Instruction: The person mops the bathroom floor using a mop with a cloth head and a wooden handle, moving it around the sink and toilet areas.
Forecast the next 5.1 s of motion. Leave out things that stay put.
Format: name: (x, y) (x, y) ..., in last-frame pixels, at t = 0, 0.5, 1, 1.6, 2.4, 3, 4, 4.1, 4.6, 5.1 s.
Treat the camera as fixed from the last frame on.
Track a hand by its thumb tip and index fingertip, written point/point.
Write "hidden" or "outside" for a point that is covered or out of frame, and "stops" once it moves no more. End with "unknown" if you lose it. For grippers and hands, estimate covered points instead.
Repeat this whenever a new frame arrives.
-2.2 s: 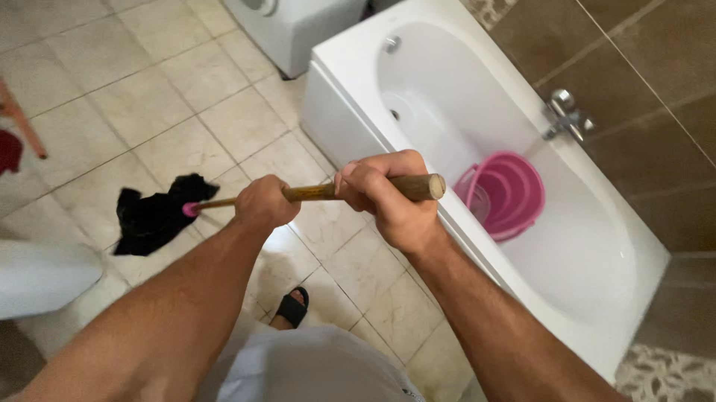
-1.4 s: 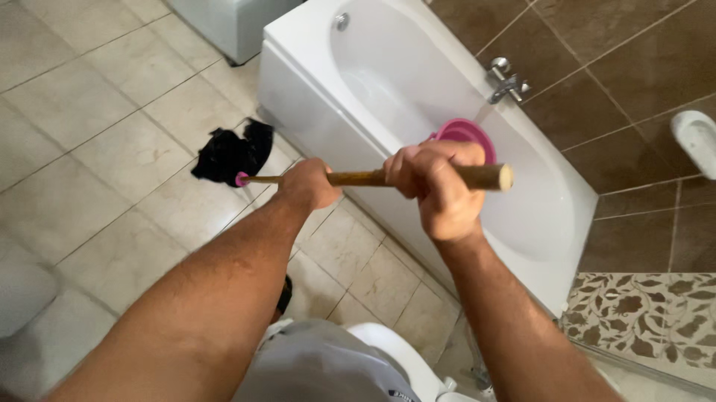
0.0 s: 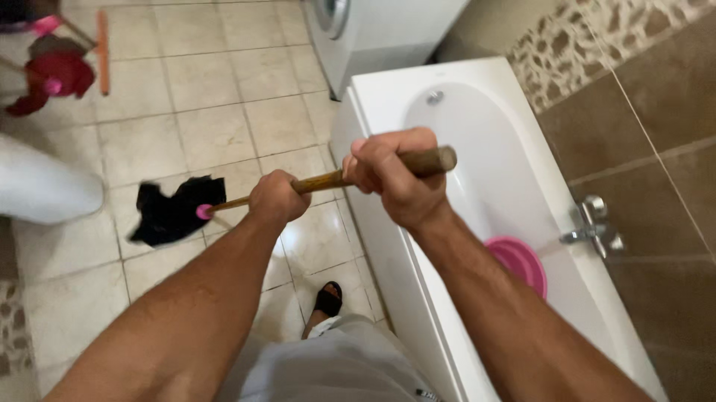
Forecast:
wooden-handled mop with black cloth head: (310, 184) (360, 169) (172, 194) (148, 258) (394, 165) (329, 175) (63, 299) (43, 324) outside outside
left hand: (307, 193)/(300, 195) (355, 189)/(349, 187) (199, 210)/(195, 212) (175, 262)/(170, 269) (385, 182)/(376, 180) (331, 193)/(325, 194) (124, 284)/(125, 283) (105, 307)/(114, 304) outside outside
right hand: (364, 144)/(387, 187) (443, 118)/(449, 170) (179, 129)/(212, 170) (131, 226)/(174, 252) (472, 90)/(496, 145) (395, 84)/(421, 132) outside/(43, 264) outside/(20, 299) outside outside

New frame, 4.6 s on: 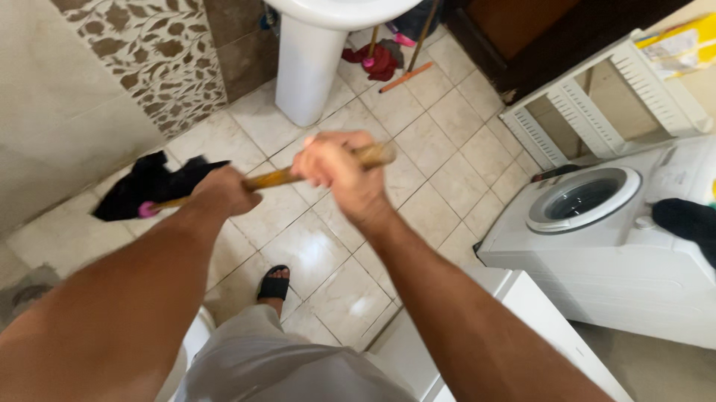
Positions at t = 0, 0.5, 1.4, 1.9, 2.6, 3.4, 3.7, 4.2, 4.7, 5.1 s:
wooden-handled mop with black cloth head: (257, 182) (268, 232) (424, 221) (279, 194) (205, 223) (480, 233) (523, 257) (428, 189) (349, 144) (300, 150)
left hand: (258, 200)/(247, 191) (263, 233)/(258, 236) (395, 227)/(391, 226) (275, 208)/(267, 202) (208, 233)/(199, 233) (453, 232)/(437, 232) (478, 258)/(470, 255) (400, 199)/(395, 194) (325, 156)/(318, 150) (284, 162)/(279, 163)
right hand: (317, 137)/(330, 178) (326, 209)/(346, 248) (534, 224)/(537, 262) (340, 167)/(357, 198) (241, 201)/(247, 224) (581, 258)/(579, 300) (654, 284)/(636, 324) (497, 191)/(485, 216) (394, 145)/(395, 170) (341, 151)/(355, 172)

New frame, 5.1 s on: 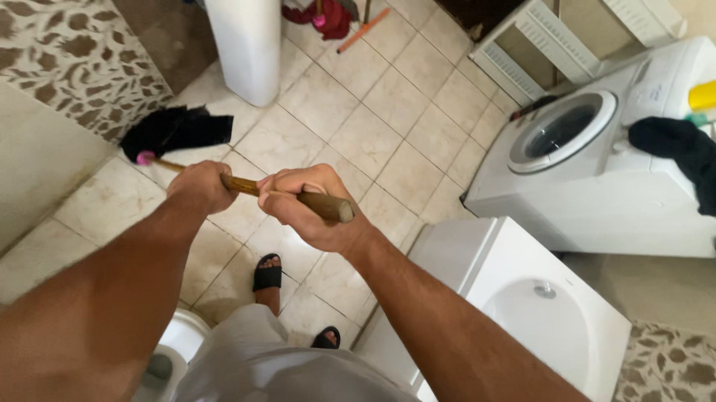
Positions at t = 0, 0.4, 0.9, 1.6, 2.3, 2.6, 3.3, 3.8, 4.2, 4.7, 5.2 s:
wooden-handled mop with black cloth head: (238, 184) (149, 253) (157, 248) (439, 261) (456, 284) (393, 276) (327, 317) (435, 377) outside (430, 380) (361, 325)
left hand: (233, 189)/(228, 190) (160, 256)/(156, 253) (174, 251)/(161, 243) (422, 243)/(404, 249) (431, 283)/(421, 272) (382, 278)/(373, 267) (329, 307)/(312, 309) (414, 350)/(399, 349) outside (401, 363)/(390, 349) (344, 322)/(334, 311)
right hand: (268, 201)/(290, 220) (163, 264)/(180, 274) (157, 241)/(178, 266) (528, 307)/(558, 348) (597, 309)/(591, 364) (501, 294)/(498, 349) (368, 355)/(370, 388) outside outside outside (431, 345)/(434, 385)

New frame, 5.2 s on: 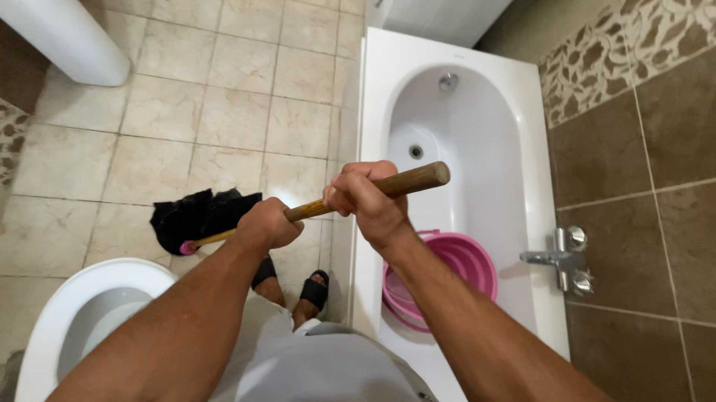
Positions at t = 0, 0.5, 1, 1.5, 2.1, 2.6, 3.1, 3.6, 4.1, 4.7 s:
wooden-handled mop with black cloth head: (300, 212) (464, 234) (474, 235) (313, 213) (134, 193) (142, 121) outside outside outside (29, 136)
left hand: (300, 227)/(290, 226) (439, 237)/(428, 240) (451, 231)/(436, 241) (307, 211)/(295, 218) (167, 199)/(158, 203) (171, 152)/(161, 153) (250, 40)/(242, 45) outside (234, 43)/(235, 46) (80, 169)/(75, 167)
right hand: (343, 177)/(359, 204) (555, 235)/(559, 268) (555, 245)/(560, 281) (359, 223)/(367, 252) (119, 178)/(150, 210) (139, 79)/(182, 90) outside outside outside outside/(30, 42)

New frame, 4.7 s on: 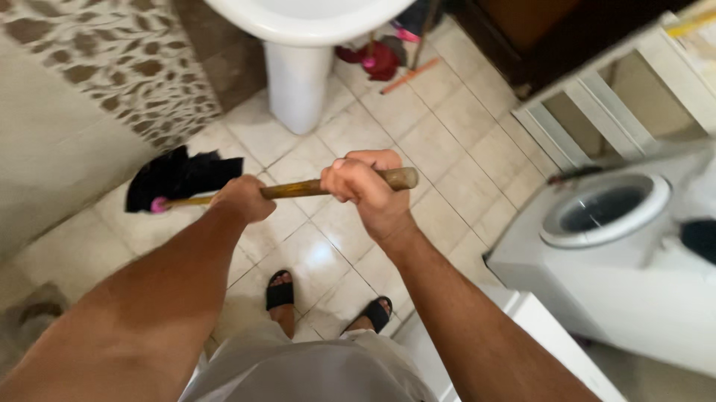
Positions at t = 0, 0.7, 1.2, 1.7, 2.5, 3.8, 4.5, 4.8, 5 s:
wooden-handled mop with black cloth head: (277, 191) (378, 163) (583, 108) (593, 55) (545, 30) (567, 4) (491, 114) (530, 82) (575, 32)
left hand: (270, 204)/(267, 193) (353, 175)/(344, 174) (524, 127)/(512, 131) (536, 90)/(523, 86) (516, 55)/(491, 67) (532, 32)/(513, 45) (461, 136)/(447, 145) (494, 105)/(482, 116) (530, 58)/(516, 74)
right hand: (342, 164)/(363, 196) (468, 126)/(493, 153) outside outside outside outside (559, 40)/(580, 56) outside/(633, 13) outside

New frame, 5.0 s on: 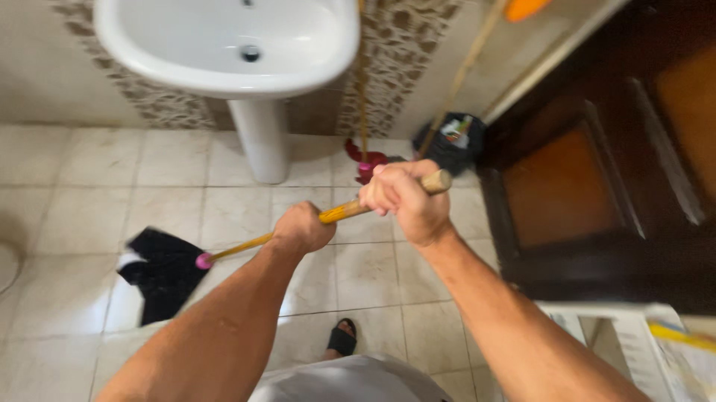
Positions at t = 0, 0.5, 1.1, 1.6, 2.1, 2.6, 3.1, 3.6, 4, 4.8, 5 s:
wooden-handled mop with black cloth head: (332, 214) (419, 213) (241, 221) (118, 257) (276, 228) (398, 228) (298, 227) (153, 287) (167, 320) (421, 266) (403, 263)
left hand: (329, 220)/(320, 228) (405, 223)/(411, 205) (253, 230)/(247, 231) (148, 267)/(142, 265) (288, 228)/(282, 233) (388, 241)/(376, 239) (301, 239)/(293, 239) (170, 297)/(169, 293) (191, 315)/(188, 314) (407, 274)/(394, 259) (386, 274)/(374, 253)
right hand: (383, 167)/(405, 206) (509, 156)/(524, 197) (271, 171)/(290, 208) (100, 220)/(137, 250) (308, 187)/(333, 224) (477, 183)/(494, 222) (343, 178)/(362, 216) (159, 252)/(187, 279) (164, 299)/(203, 323) (507, 248)/(523, 287) (482, 250)/(486, 284)

